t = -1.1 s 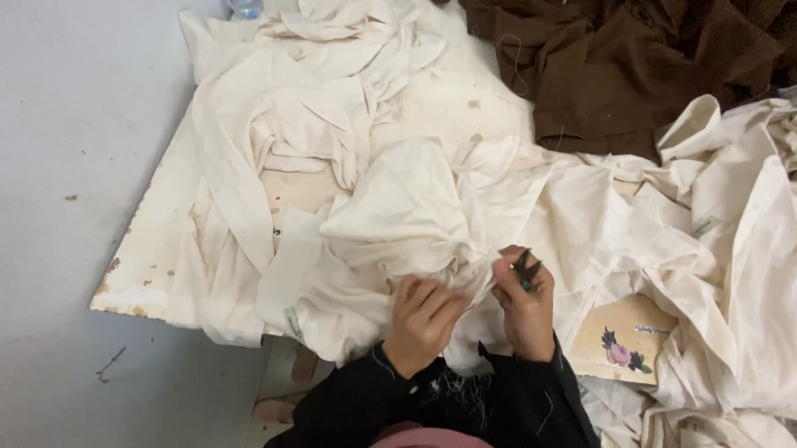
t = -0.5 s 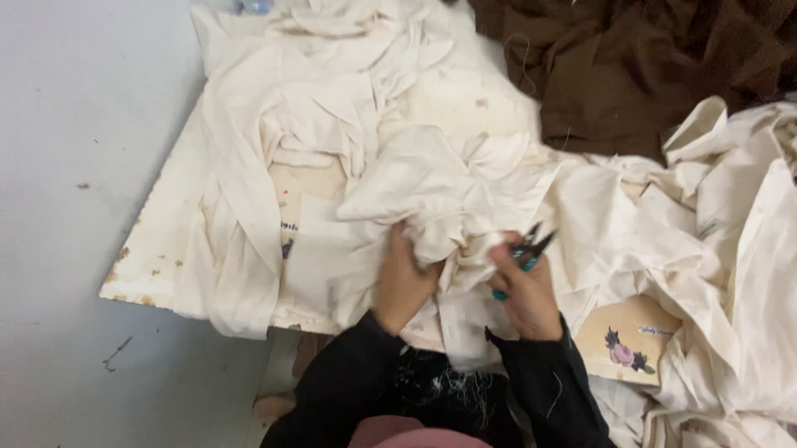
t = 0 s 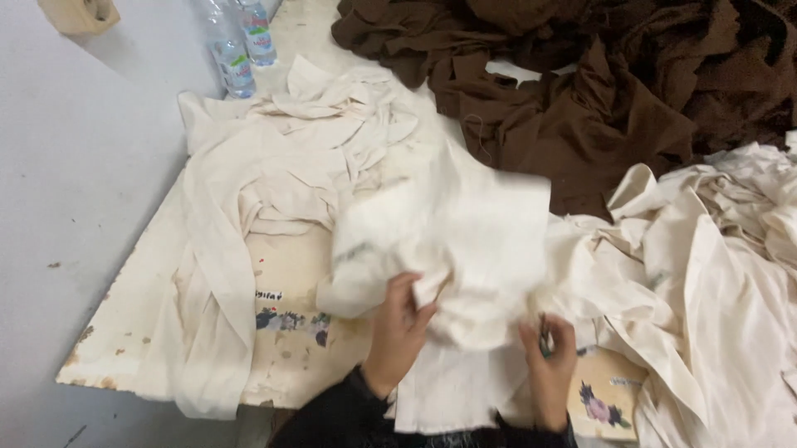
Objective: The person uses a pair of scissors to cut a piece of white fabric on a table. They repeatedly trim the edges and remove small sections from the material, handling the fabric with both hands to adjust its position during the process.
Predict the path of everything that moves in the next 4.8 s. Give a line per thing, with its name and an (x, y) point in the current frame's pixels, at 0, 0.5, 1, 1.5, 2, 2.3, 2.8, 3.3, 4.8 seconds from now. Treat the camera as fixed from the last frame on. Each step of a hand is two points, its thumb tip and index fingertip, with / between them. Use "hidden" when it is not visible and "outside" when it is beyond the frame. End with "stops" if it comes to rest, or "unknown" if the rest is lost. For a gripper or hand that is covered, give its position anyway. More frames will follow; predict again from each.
white fabric garment with label: (448, 268) (430, 296) (435, 296) (440, 302) (436, 314) (436, 309) (436, 320) (434, 325) (415, 322)
small teal-handled scissors: (545, 337) (520, 335) (555, 339) (556, 345) (552, 367) (553, 377) (543, 384) (561, 376) (447, 302)
left hand: (436, 308)/(422, 280) (396, 314)/(384, 290) (429, 347)/(426, 322) (442, 350)/(434, 335) (388, 354)/(399, 364) (421, 369)/(407, 326) (441, 381)/(439, 399) (383, 376)/(390, 396) (410, 295)/(405, 285)
right hand: (531, 330)/(545, 327) (497, 323)/(496, 306) (546, 311)/(544, 319) (550, 318)/(547, 321) (531, 346)/(525, 352) (532, 356)/(526, 359) (524, 362)/(516, 364) (539, 358)/(530, 359) (421, 307)/(422, 287)

